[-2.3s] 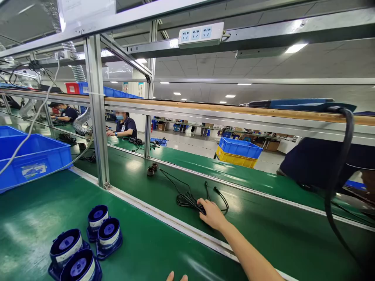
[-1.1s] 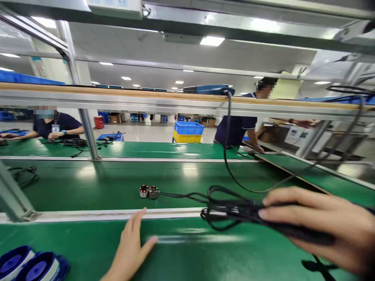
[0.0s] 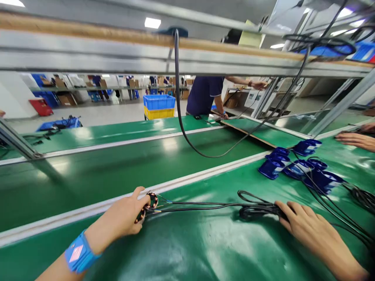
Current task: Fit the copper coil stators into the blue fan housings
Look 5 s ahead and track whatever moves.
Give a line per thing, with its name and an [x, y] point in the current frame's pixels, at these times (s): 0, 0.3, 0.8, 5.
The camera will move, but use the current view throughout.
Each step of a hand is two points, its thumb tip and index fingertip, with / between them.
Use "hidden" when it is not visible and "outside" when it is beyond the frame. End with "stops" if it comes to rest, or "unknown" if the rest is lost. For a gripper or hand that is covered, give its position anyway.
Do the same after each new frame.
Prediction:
left hand: [134, 219]/[147, 206] [151, 273]/[163, 240] [151, 277]/[154, 269] unknown
right hand: [282, 214]/[274, 207] [284, 212]/[277, 199] [199, 239]/[195, 236] unknown

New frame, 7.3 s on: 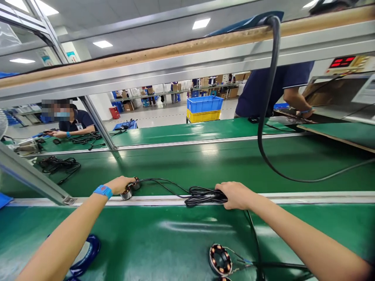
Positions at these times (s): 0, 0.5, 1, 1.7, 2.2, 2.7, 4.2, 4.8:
pair of copper coil stators with bundled black cords: [202, 196] [335, 254] outside outside outside outside [359, 247] [359, 247]
right hand: [228, 202]/[218, 191] outside unknown

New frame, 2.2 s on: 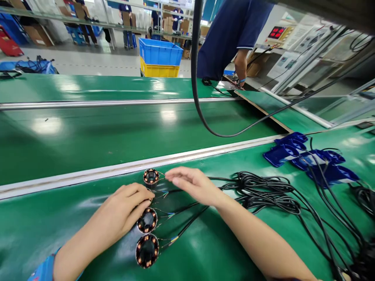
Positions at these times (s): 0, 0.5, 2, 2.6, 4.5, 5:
pair of copper coil stators with bundled black cords: [252, 183] [253, 180] [239, 181] stops
left hand: [148, 200]/[155, 197] [151, 182]/[163, 184] [95, 134]/[87, 128] [98, 123]/[94, 122] unknown
right hand: [171, 178]/[164, 174] [165, 167]/[166, 173] [169, 163]/[167, 163] [168, 162]/[166, 162] [144, 191]/[144, 191] [143, 191]/[140, 195]

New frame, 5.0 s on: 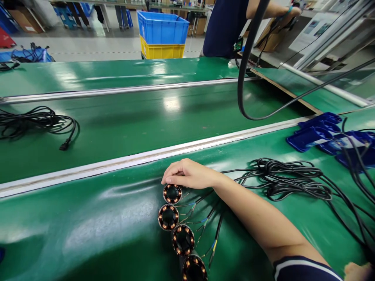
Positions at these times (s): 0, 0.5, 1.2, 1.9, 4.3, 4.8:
pair of copper coil stators with bundled black cords: [36, 121] [36, 121] [34, 131] [86, 130] [247, 136] outside
right hand: [166, 181]/[163, 185] [165, 179]/[159, 178] [160, 174]/[159, 172] [113, 128]/[111, 117] [276, 154]/[254, 136] outside

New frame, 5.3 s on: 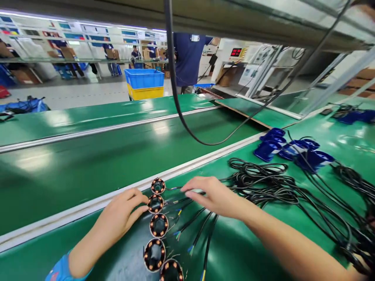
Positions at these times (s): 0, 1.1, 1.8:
left hand: [146, 205]/[148, 201] [159, 195]/[166, 190] [161, 191]/[168, 191]
right hand: [189, 192]/[183, 191] [177, 172]/[174, 177] [173, 181]/[173, 184]

